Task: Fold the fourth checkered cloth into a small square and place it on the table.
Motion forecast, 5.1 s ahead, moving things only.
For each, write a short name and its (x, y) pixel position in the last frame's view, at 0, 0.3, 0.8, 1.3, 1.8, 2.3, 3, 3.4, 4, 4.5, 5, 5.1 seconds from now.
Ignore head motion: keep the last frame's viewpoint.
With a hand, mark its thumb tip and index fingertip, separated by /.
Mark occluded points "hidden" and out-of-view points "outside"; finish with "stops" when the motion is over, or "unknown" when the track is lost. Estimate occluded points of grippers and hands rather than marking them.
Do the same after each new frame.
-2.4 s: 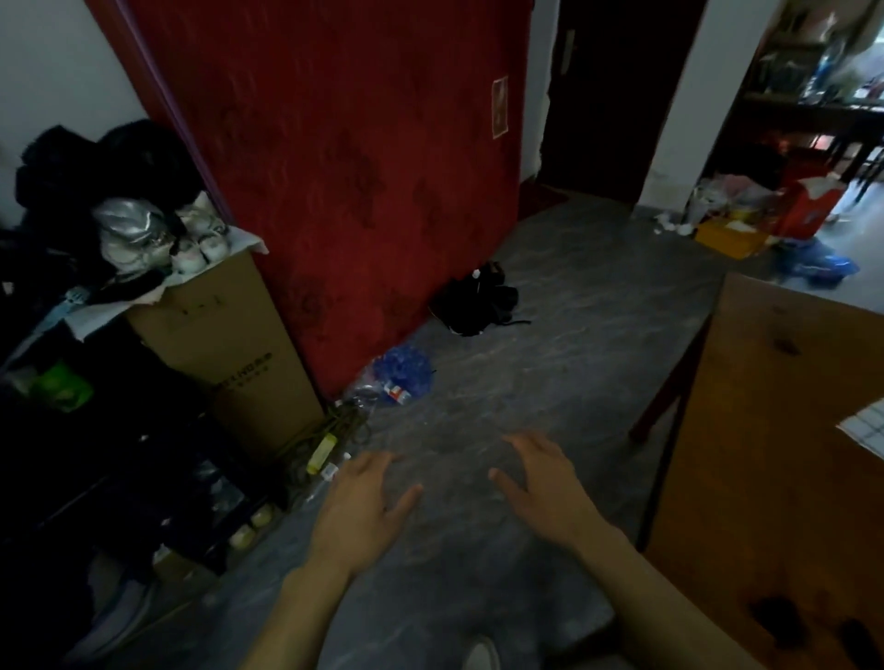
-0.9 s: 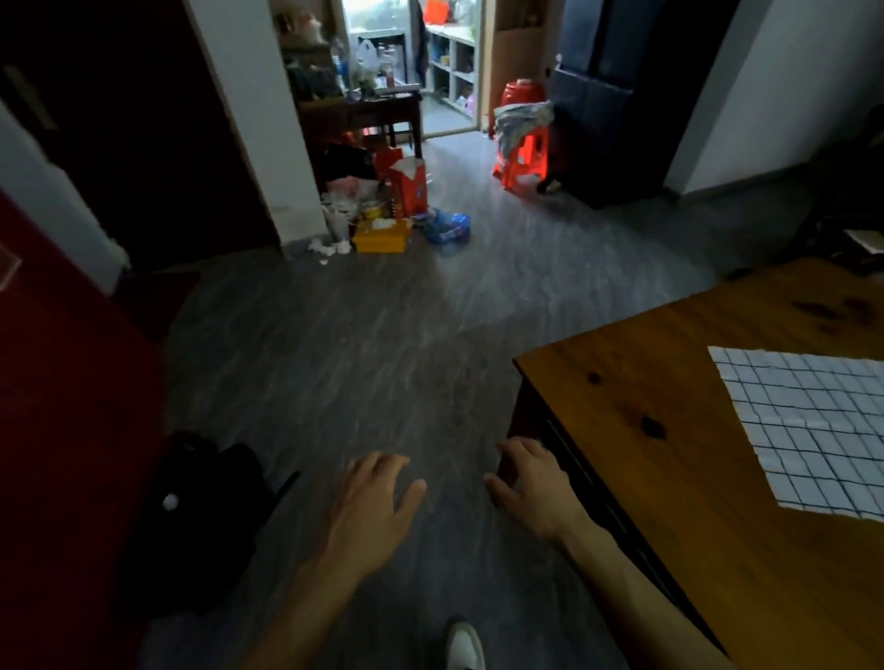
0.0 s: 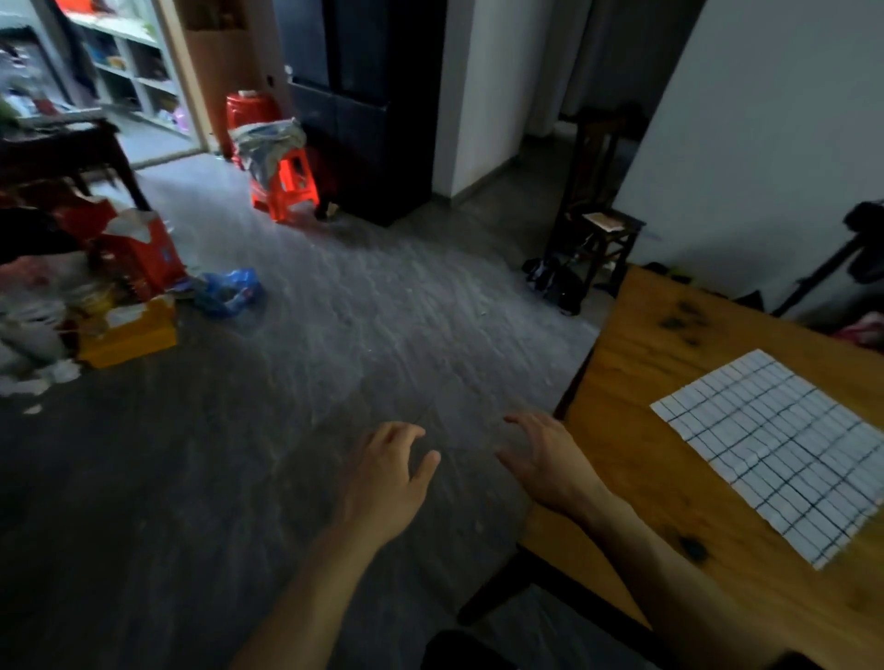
white checkered cloth: (785, 449) (785, 449) (785, 449) (785, 449) (785, 449) (785, 449) (781, 415) (758, 382) (672, 349) (651, 341) (651, 348) (656, 352)
left hand: (433, 451)/(421, 440) (420, 392)/(414, 378) (474, 282)/(472, 277) (584, 287)/(591, 289) (635, 342)/(649, 345) (678, 398)/(694, 398) (675, 396)/(682, 394) (680, 337)/(685, 339) (623, 296)/(628, 299) (627, 280)/(623, 282) (652, 280)/(648, 279) (663, 283)/(659, 281)
right hand: (495, 447)/(503, 416) (476, 400)/(492, 376) (513, 306)/(531, 297) (599, 315)/(629, 316) (652, 372)/(681, 385) (686, 423)/(720, 436) (679, 425)/(716, 431) (703, 415)/(709, 413) (619, 367)/(629, 362) (615, 366)/(618, 362) (663, 373)/(667, 372) (680, 375)/(684, 375)

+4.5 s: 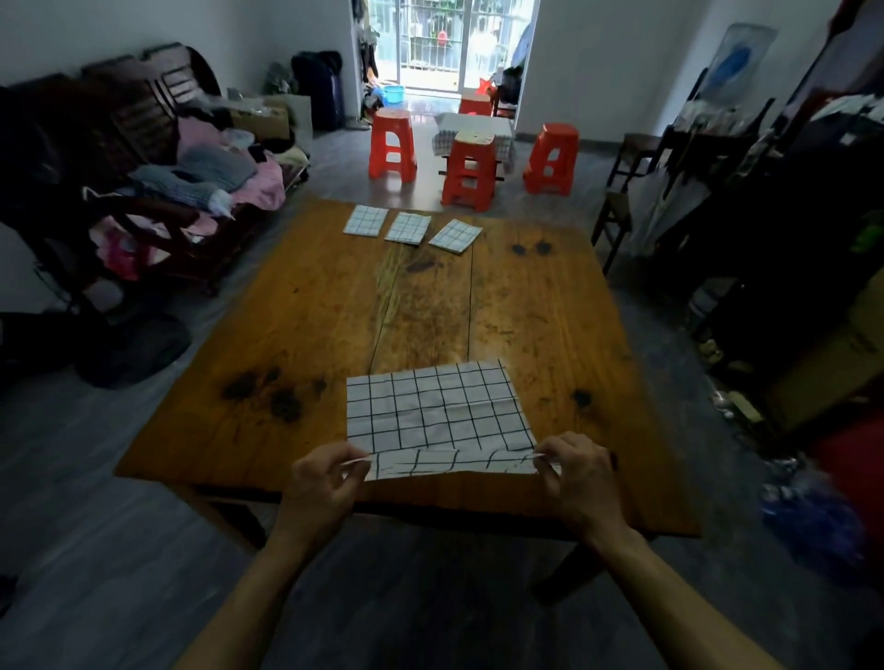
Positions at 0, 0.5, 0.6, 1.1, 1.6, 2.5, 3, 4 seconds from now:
left hand: (370, 459)/(370, 466) (358, 422)/(357, 427) (355, 407)/(356, 413) (348, 376)/(347, 379) (343, 382)/(327, 360) (401, 483)/(399, 449) (398, 485)/(398, 451) (349, 507)/(355, 479)
right hand: (538, 463)/(536, 460) (529, 411)/(529, 407) (523, 394)/(522, 391) (494, 359)/(491, 358) (486, 369)/(490, 344) (431, 470)/(434, 427) (478, 468)/(479, 436) (470, 484)/(470, 462)

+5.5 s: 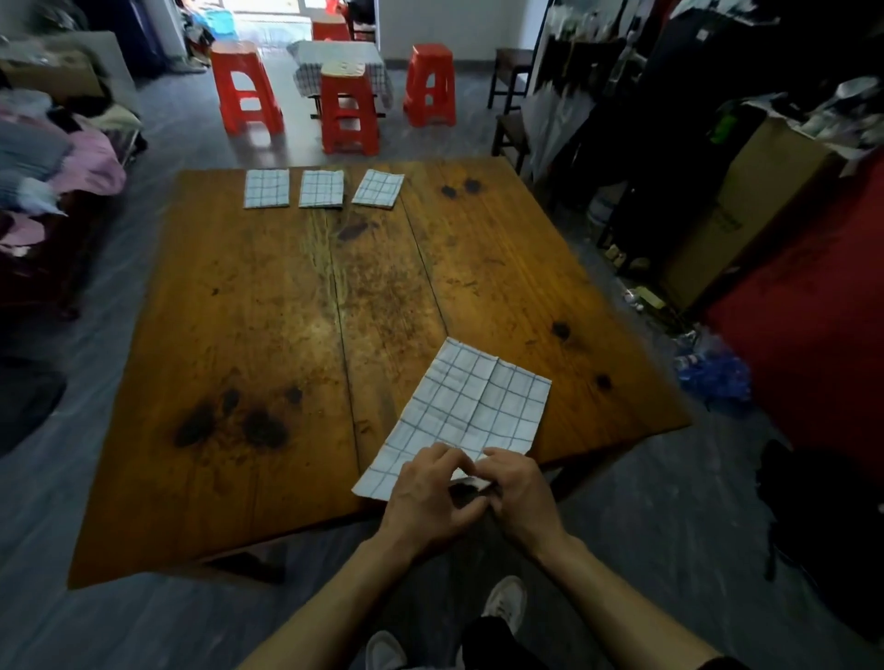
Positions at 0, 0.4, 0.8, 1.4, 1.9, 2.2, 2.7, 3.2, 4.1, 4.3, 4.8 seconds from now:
white checkered cloth: (463, 417) (487, 419) (502, 423) (499, 399) (480, 406) (480, 406) (480, 406) (488, 400) (505, 356) (517, 345) (517, 313)
left hand: (484, 497)/(471, 477) (424, 479)/(423, 474) (463, 435)/(461, 432) (448, 385)/(447, 375) (424, 399)/(417, 381) (450, 447)/(444, 422) (452, 452)/(449, 425) (478, 457)/(474, 440) (504, 385)/(498, 387) (497, 353)/(490, 361) (455, 313)/(450, 322)
right hand: (474, 480)/(469, 481) (516, 465)/(507, 461) (570, 435)/(562, 439) (554, 361)/(542, 373) (535, 412)/(539, 390) (513, 449)/(510, 412) (534, 460)/(542, 428) (542, 484)/(530, 453) (539, 364)/(537, 370) (550, 334)/(547, 343) (569, 294)/(568, 297)

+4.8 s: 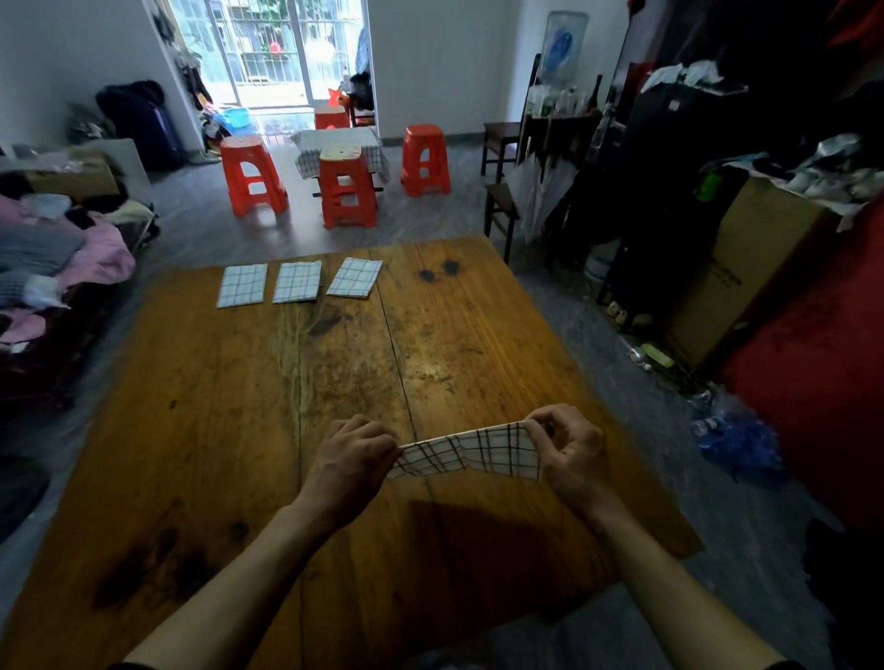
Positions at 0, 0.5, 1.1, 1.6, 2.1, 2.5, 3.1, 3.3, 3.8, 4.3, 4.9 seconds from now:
white checkered cloth: (466, 453) (467, 484) (433, 532) (406, 543) (422, 533) (432, 524) (431, 529) (433, 534) (411, 493) (357, 459) (397, 484)
left hand: (399, 450)/(398, 454) (409, 513)/(409, 525) (388, 541)/(381, 513) (365, 537)/(365, 528) (395, 525)/(396, 513) (430, 588)/(429, 532) (400, 554)/(394, 523) (399, 534)/(391, 499) (377, 480)/(374, 484) (358, 437)/(358, 439) (387, 442)/(383, 447)
right hand: (528, 422)/(527, 426) (499, 417)/(500, 420) (417, 475)/(422, 473) (422, 523)/(424, 511) (459, 517)/(461, 493) (436, 529)/(432, 484) (461, 511)/(454, 472) (456, 507)/(446, 479) (446, 470)/(442, 463) (367, 444)/(369, 441) (458, 472)/(462, 476)

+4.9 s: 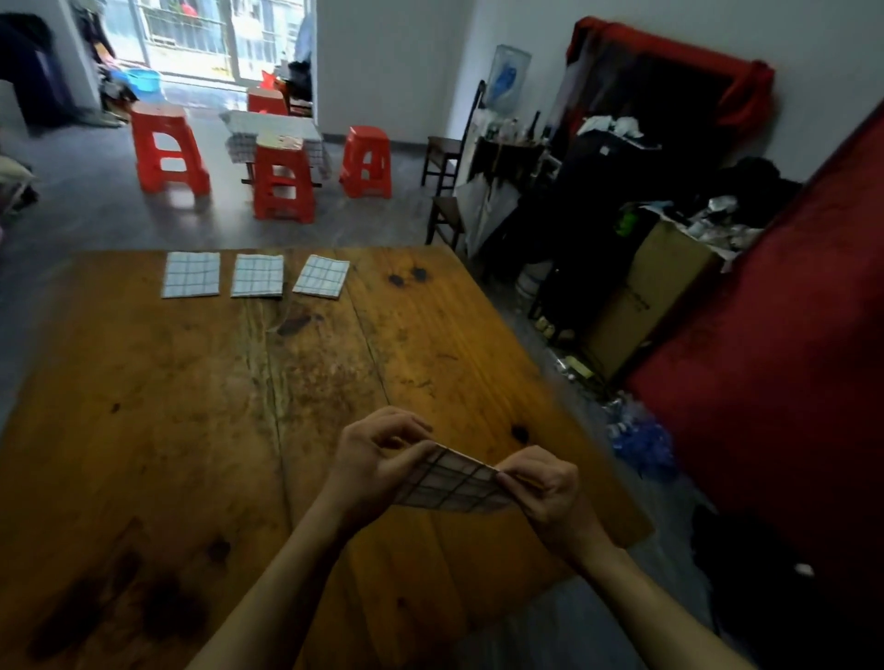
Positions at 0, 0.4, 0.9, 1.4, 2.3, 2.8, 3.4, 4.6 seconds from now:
white checkered cloth: (456, 482) (593, 532) outside outside outside outside (775, 302) (597, 198)
left hand: (433, 443)/(432, 448) (572, 481)/(568, 484) outside outside outside outside (760, 294)/(760, 291) (591, 195)/(592, 195)
right hand: (499, 470)/(494, 474) (659, 543)/(651, 549) outside outside outside outside (788, 297)/(794, 297) (599, 201)/(601, 197)

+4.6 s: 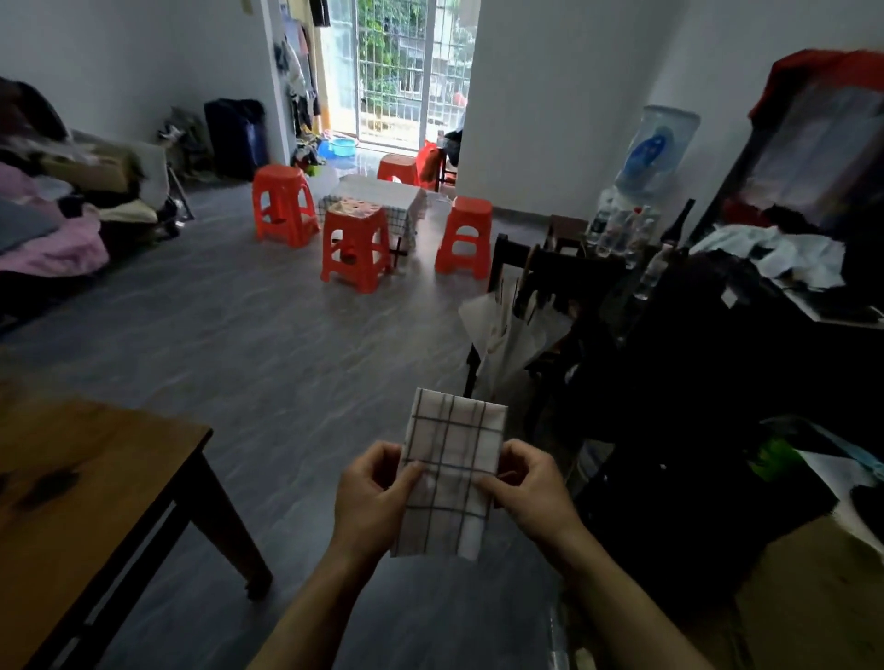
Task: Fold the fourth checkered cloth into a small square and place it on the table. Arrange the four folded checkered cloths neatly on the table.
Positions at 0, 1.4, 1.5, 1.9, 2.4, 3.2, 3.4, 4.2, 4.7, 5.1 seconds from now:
white checkered cloth: (449, 474) (290, 243) (267, 234) (168, 248) (108, 240) outside outside outside outside outside
left hand: (420, 465)/(418, 465) (270, 239)/(271, 241) (246, 232)/(247, 233) (150, 255)/(147, 253) (96, 245)/(94, 246) outside outside outside outside outside
right hand: (472, 479)/(480, 469) (303, 229)/(308, 229) (280, 218)/(283, 218) (177, 232)/(182, 230) (105, 221)/(113, 222) outside outside outside outside outside

